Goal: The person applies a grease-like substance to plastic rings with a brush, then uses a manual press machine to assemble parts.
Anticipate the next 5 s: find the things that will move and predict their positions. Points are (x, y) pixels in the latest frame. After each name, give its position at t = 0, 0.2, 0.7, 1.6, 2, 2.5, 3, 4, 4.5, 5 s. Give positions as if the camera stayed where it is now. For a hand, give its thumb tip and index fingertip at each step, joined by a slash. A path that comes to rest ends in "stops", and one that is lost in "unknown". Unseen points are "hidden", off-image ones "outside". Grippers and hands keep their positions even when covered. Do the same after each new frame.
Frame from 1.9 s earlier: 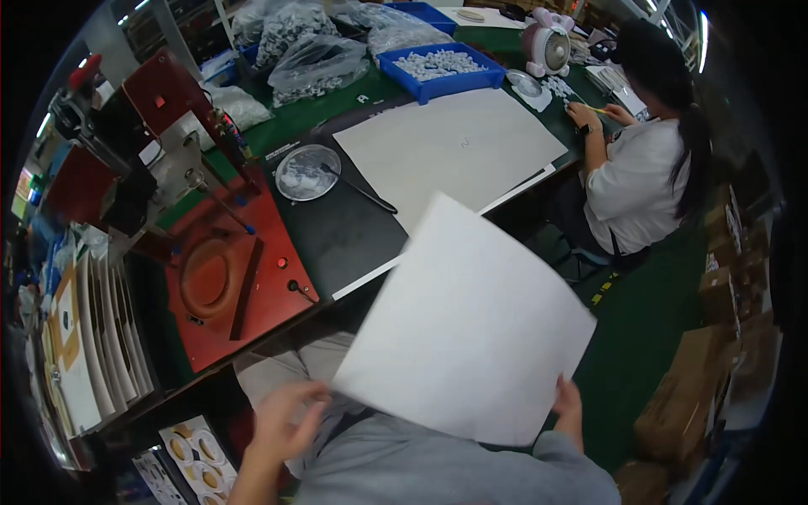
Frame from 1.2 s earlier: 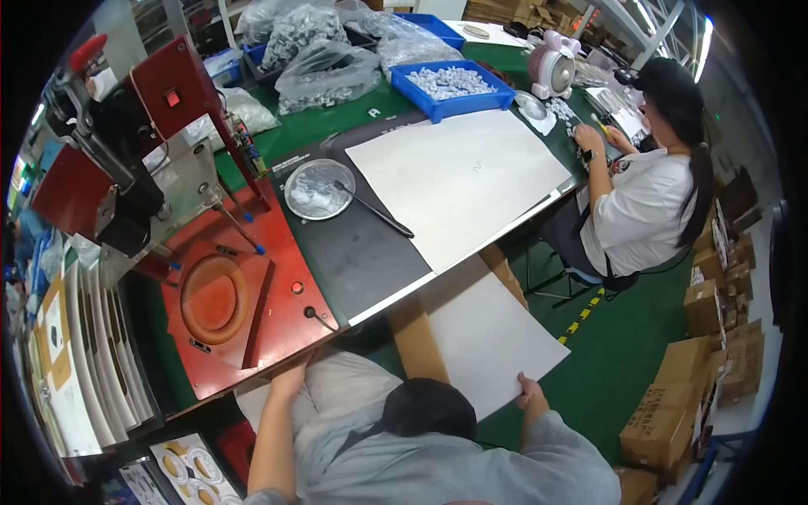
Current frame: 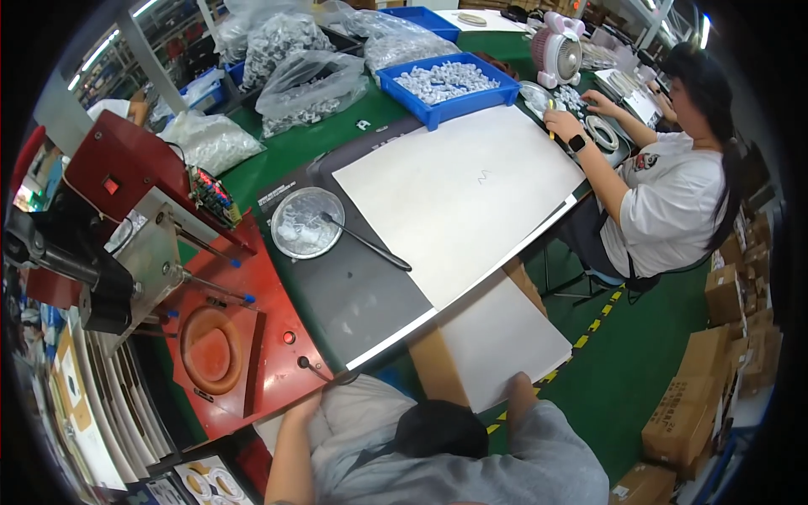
left hand: (323, 371)/(321, 369) (325, 374)/(321, 373) (328, 367)/(326, 364) (327, 371)/(326, 367) (328, 377)/(325, 371) (330, 380)/(326, 374) (325, 381)/(321, 375) (337, 388)/(332, 381) (331, 382)/(329, 380) (334, 382)/(331, 382)
right hand: (523, 369)/(518, 370) (530, 392)/(520, 394) (521, 382)/(527, 384) (526, 373)/(536, 382) (527, 365)/(543, 365) (511, 375)/(534, 369) (513, 369)/(535, 383) (536, 384)/(539, 392) (534, 389)/(531, 396) (517, 366)/(520, 375)

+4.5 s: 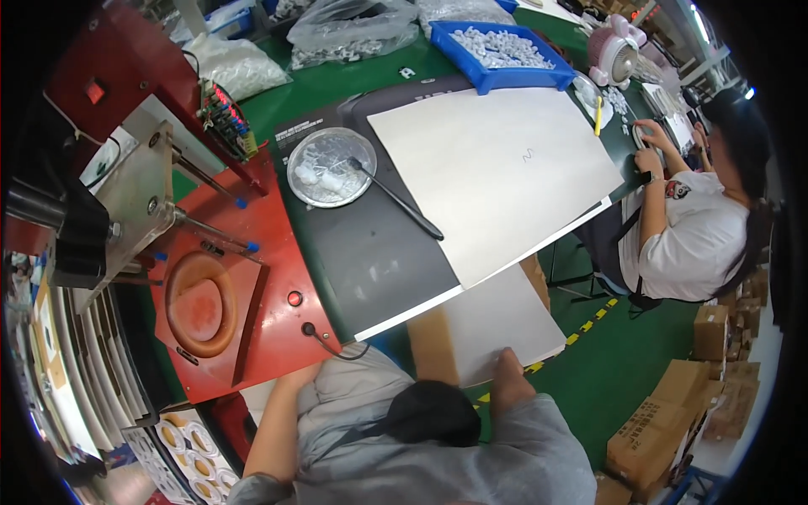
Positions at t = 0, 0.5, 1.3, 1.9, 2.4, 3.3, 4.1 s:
left hand: (318, 344)/(316, 341) (321, 343)/(317, 343) (327, 335)/(325, 324) (322, 336)/(315, 321) (331, 339)/(325, 326) (326, 340)/(322, 333) (330, 336)/(329, 328)
right hand: (514, 374)/(509, 381) (501, 349)/(503, 358) (583, 237)/(587, 224) (559, 217)/(563, 208) (510, 355)/(520, 355) (481, 349)/(487, 356) (481, 358)/(483, 351)

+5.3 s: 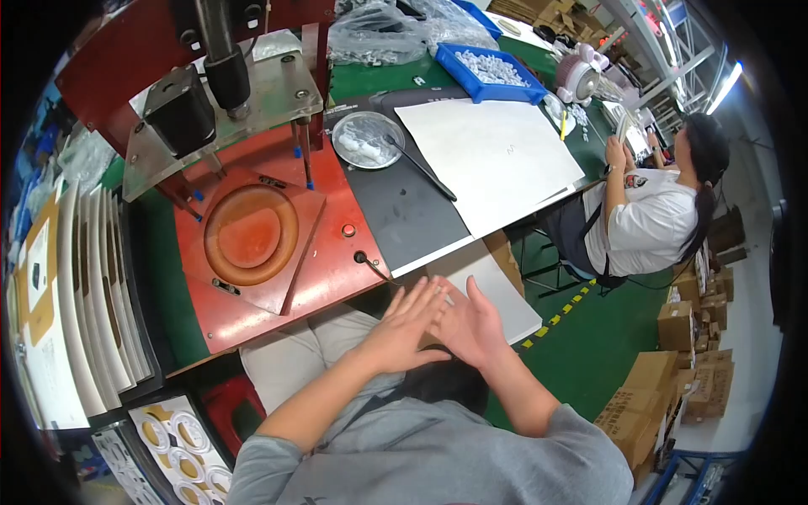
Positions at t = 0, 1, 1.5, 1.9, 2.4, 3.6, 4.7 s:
white plastic ring housing: hidden hidden hidden (224, 444) (256, 329) (249, 231) (249, 233)
left hand: (447, 353)/(443, 286) (202, 468)/(194, 475) (211, 478)/(212, 482) (199, 464)/(198, 435) (213, 345)/(201, 311) (254, 275)/(227, 241) unknown
right hand: (473, 277)/(434, 277) (309, 393)/(311, 394) (303, 392)/(305, 391) (301, 438)/(275, 415) (302, 359)/(276, 314) (271, 284)/(250, 231) (307, 393)/(286, 383)

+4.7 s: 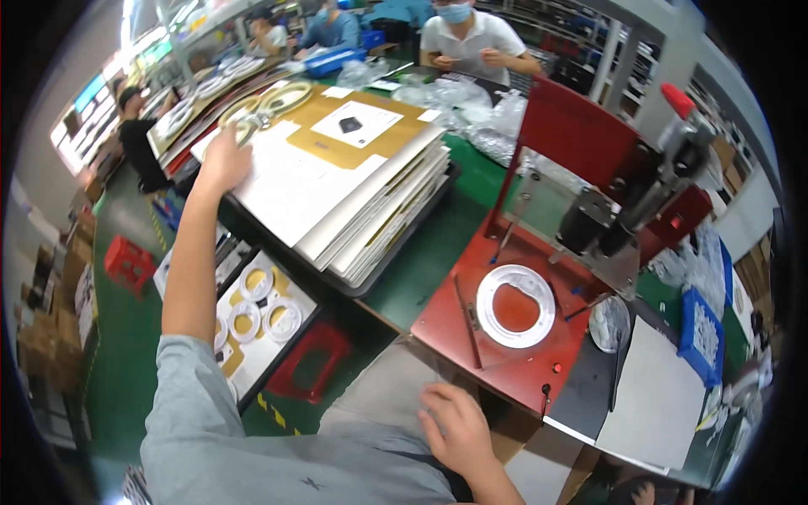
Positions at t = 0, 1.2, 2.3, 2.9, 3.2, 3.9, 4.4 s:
yellowish toothed ring with metal clasp: (237, 131) (370, 383) (531, 399) (538, 404) (511, 407) (501, 411) (501, 413)
black brush: (616, 372) (616, 372) (616, 372) (616, 372) (616, 372) (625, 336) (622, 333)
left hand: (242, 143)/(230, 118) (364, 338)/(347, 363) (458, 373)/(468, 364) (477, 404)/(498, 379) (462, 395)/(481, 376) (455, 399)/(469, 378) (457, 399)/(471, 379)
right hand: (422, 415)/(423, 397) (337, 418)/(346, 405) (596, 401)/(558, 424) (594, 411)/(562, 429) (629, 390)/(629, 390) (629, 354)/(629, 352) (628, 348)/(627, 348)

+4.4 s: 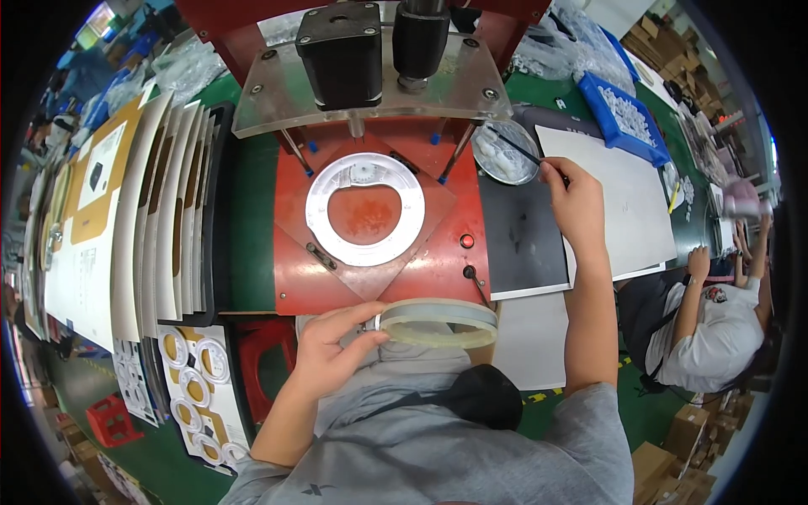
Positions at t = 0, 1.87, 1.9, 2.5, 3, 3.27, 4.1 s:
yellowish toothed ring with metal clasp: (438, 323) (461, 346) (457, 346) (439, 359) (470, 376) (456, 368) (393, 251)
black brush: (528, 154) (531, 289) (525, 287) (508, 297) (547, 397) (572, 234) (543, 201)
left hand: (383, 338)/(381, 309) (370, 301)/(393, 273) (369, 303)/(393, 275) (360, 316)/(376, 292) (415, 378)/(444, 376) (384, 375)/(409, 355) (309, 247)/(304, 225)
right hand: (545, 166)/(544, 165) (568, 305)/(560, 285) (565, 305)/(557, 285) (576, 329)/(567, 296) (598, 381)/(583, 375) (599, 255)/(579, 246) (376, 314)/(386, 288)

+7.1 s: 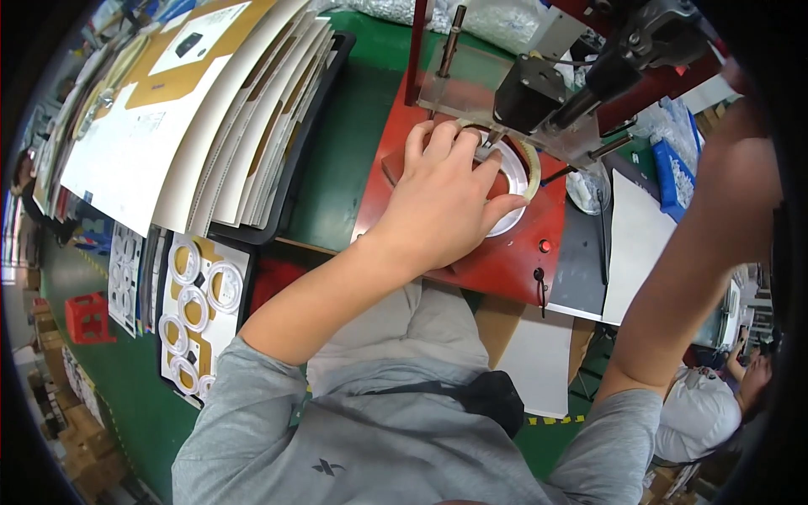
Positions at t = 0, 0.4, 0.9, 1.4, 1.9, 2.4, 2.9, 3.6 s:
left hand: (514, 204)/(498, 164) (511, 202)/(497, 162) (414, 185)/(423, 169) (366, 189)/(366, 165) (442, 210)/(446, 194) (466, 216)/(472, 206) (441, 218)/(443, 210) (435, 232)/(444, 218)

